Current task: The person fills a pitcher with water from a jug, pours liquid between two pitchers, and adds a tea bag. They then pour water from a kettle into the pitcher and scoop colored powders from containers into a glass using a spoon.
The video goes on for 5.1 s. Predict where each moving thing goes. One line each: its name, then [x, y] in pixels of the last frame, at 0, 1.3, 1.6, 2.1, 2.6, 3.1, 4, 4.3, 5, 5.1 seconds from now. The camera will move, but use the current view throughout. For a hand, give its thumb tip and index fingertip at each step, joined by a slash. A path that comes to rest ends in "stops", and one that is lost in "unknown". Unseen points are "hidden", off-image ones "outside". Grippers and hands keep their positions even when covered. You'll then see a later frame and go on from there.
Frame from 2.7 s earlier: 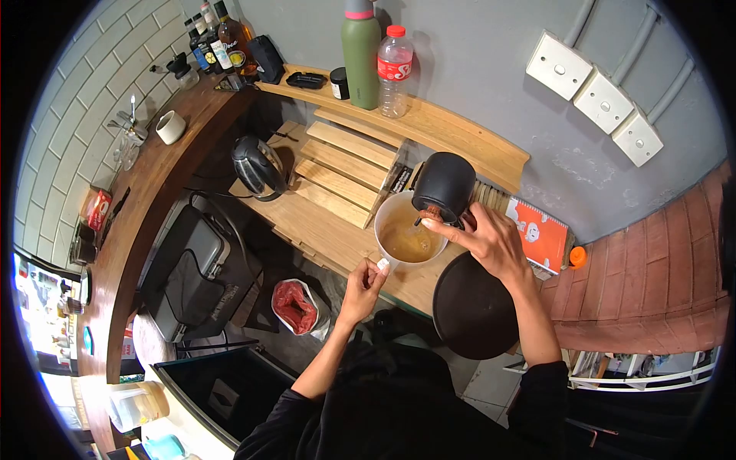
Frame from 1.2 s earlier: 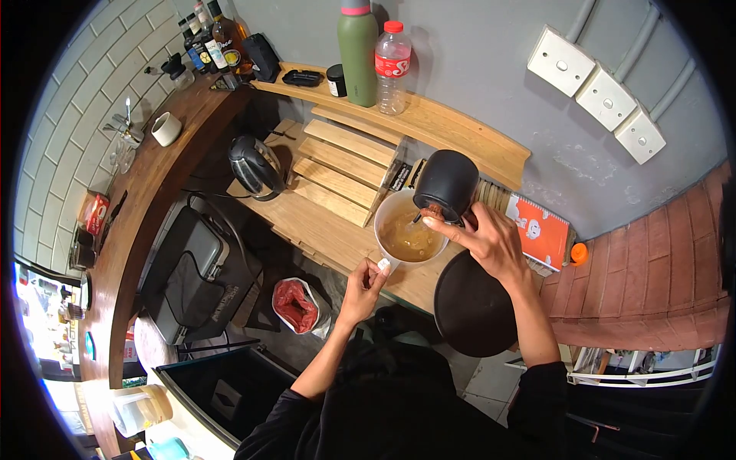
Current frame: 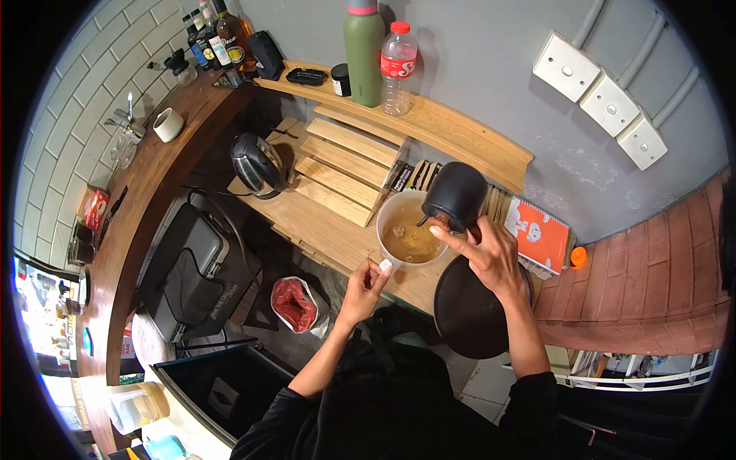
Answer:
black gooseneck kettle: [455, 195] [488, 292] [490, 294] [488, 294] [488, 294] [488, 294] [488, 294] [480, 290] [336, 404] [301, 439]
white tea bag: hidden [384, 273] [414, 286] [451, 220] [500, 170] [497, 159] stops
right hand: [474, 233]/[433, 227] [488, 306]/[503, 286] [489, 308]/[506, 288] [451, 290]/[447, 290] [491, 133]/[488, 136] [504, 139]/[506, 141] [454, 282]/[462, 266] [482, 297]/[494, 272] [357, 397]/[340, 372] [322, 427]/[294, 410]

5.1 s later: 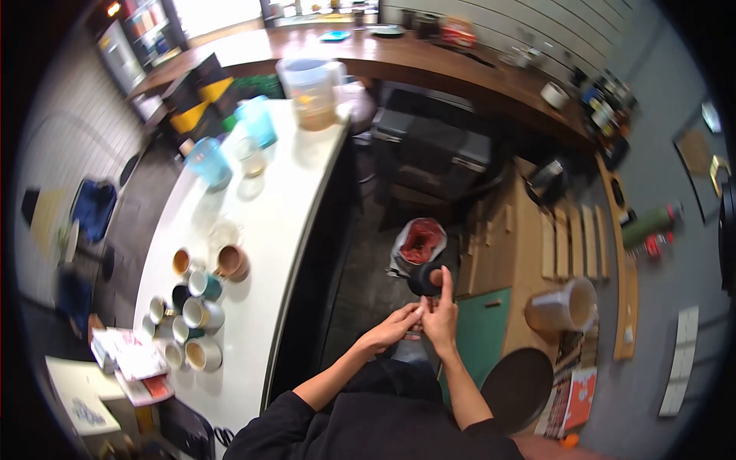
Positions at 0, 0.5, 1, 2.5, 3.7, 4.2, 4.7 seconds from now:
black gooseneck kettle: [427, 279] [293, 230] [274, 188] [266, 186] [266, 186] [266, 184] [278, 188]
brown ceramic mug: [232, 262] [232, 262] [232, 262] [176, 395] [187, 380] stops
left hand: [419, 305]/[427, 306] [301, 251]/[315, 247] [281, 207]/[293, 204] [183, 381]/[165, 398] [193, 357]/[159, 350] [202, 250]/[180, 236] [195, 259]/[184, 247]
right hand: [427, 296]/[450, 265] [302, 246]/[302, 212] [281, 202]/[275, 174] [221, 237]/[202, 205] [217, 233]/[213, 198] [246, 195]/[245, 178] [279, 193]/[273, 164]

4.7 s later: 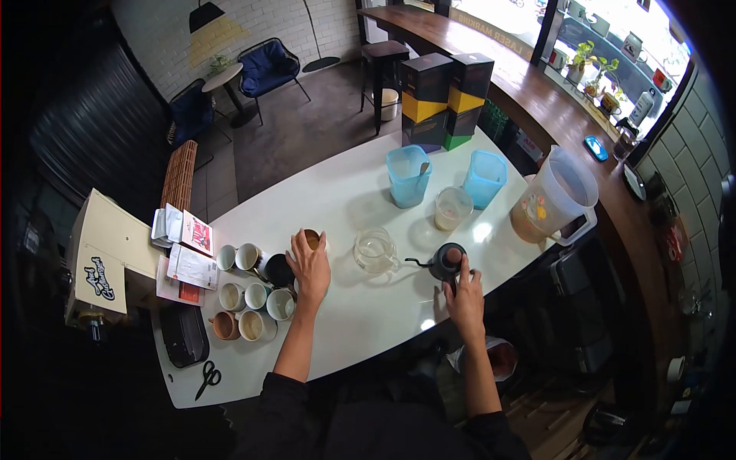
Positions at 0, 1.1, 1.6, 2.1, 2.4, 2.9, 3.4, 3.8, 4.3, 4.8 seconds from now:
black gooseneck kettle: [449, 261] [486, 246] stops
clear glass server with handle: [374, 252] [391, 246] [403, 244] [411, 240] stops
long metal spoon: [423, 170] [423, 170] [425, 170] [426, 171] [425, 165] [426, 172] [428, 179] [426, 182] [429, 187] [431, 187]
left hand: [323, 252]/[321, 231] [406, 259]/[381, 221] [419, 253]/[396, 222] [399, 256]/[377, 210] [403, 194]/[368, 158] [416, 203]/[399, 161] [418, 207]/[403, 167] stops
right hand: [449, 281]/[468, 253] [487, 259]/[495, 248] [425, 168]/[430, 164] [435, 159]/[430, 157] [438, 159]/[431, 152] [438, 169]/[431, 158] [440, 176]/[433, 168] [442, 182]/[434, 172] [442, 183]/[437, 178] [442, 178]/[438, 177]

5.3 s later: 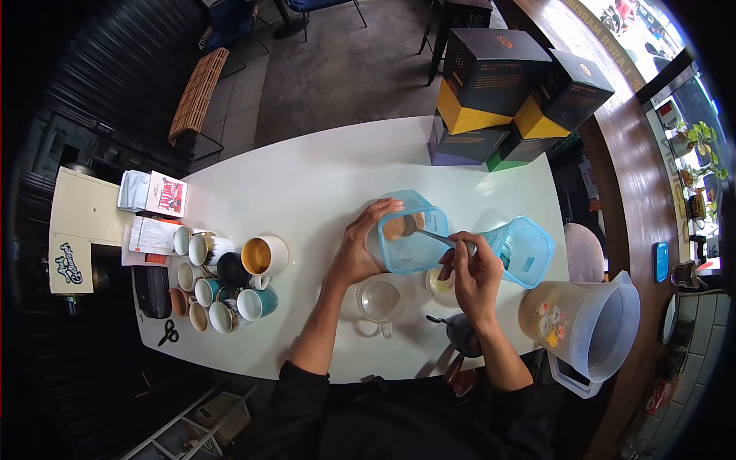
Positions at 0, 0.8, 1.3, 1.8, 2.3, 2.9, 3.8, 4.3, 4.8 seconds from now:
clear glass server with handle: [378, 300] [378, 300] [378, 300] [378, 300] [378, 300] [378, 300] [372, 304] [390, 312] [390, 312]
long metal spoon: [437, 237] [435, 243] [434, 241] [435, 241] [453, 244] [450, 320] [452, 364] [492, 338] [485, 299]
blue container of orange powder: [408, 233] [409, 233] [409, 233] [410, 232] [404, 232] [396, 211] stops
left hand: [406, 261]/[402, 203] [406, 260]/[401, 203] [406, 262]/[401, 203] [405, 260]/[401, 201] [405, 259]/[391, 198] [409, 247]/[370, 177] [365, 330]/[363, 280] [441, 317]/[450, 248] [445, 304]/[447, 247]
right hand: [457, 239]/[450, 236] [456, 247]/[453, 243] [453, 246]/[449, 242] [463, 243]/[455, 241] [503, 246]/[485, 245] [523, 343]/[503, 333] [488, 409]/[484, 397] [517, 368]/[513, 355] [494, 323]/[498, 308]

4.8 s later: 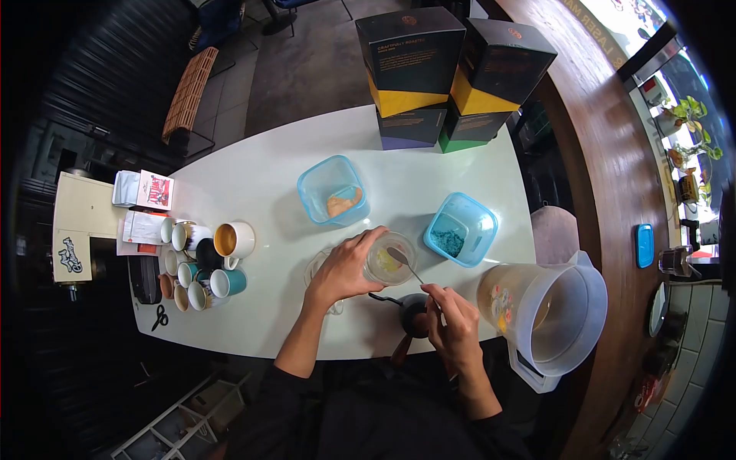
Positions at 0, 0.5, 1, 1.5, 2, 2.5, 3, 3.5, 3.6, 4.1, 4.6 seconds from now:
long metal spoon: [415, 275] [485, 303] [488, 276] [443, 243] [443, 249] [454, 253] [450, 254] [466, 259] [470, 260] [427, 292] [342, 304]
blue container of teal powder: [461, 229] [461, 229] [465, 222] [429, 219] [433, 230] [431, 222] [433, 221] [436, 201] [437, 200] [430, 199] [430, 199]
left hand: [387, 282]/[386, 225] [418, 273]/[417, 189] [447, 245]/[472, 189] [414, 248]/[435, 196] [419, 256]/[439, 202] [418, 245]/[435, 187] [420, 244]/[438, 187] [429, 236]/[430, 156] [431, 235]/[427, 152] [324, 305]/[313, 237] [335, 304]/[310, 249]
right hand: [428, 301]/[427, 284] [527, 349]/[524, 333] [499, 305]/[504, 291] [444, 261]/[445, 245] [463, 267]/[457, 259] [473, 272]/[468, 262] [478, 271]/[468, 262] [502, 290]/[489, 277] [509, 296]/[496, 280] [488, 321]/[468, 308] [372, 323]/[361, 315]

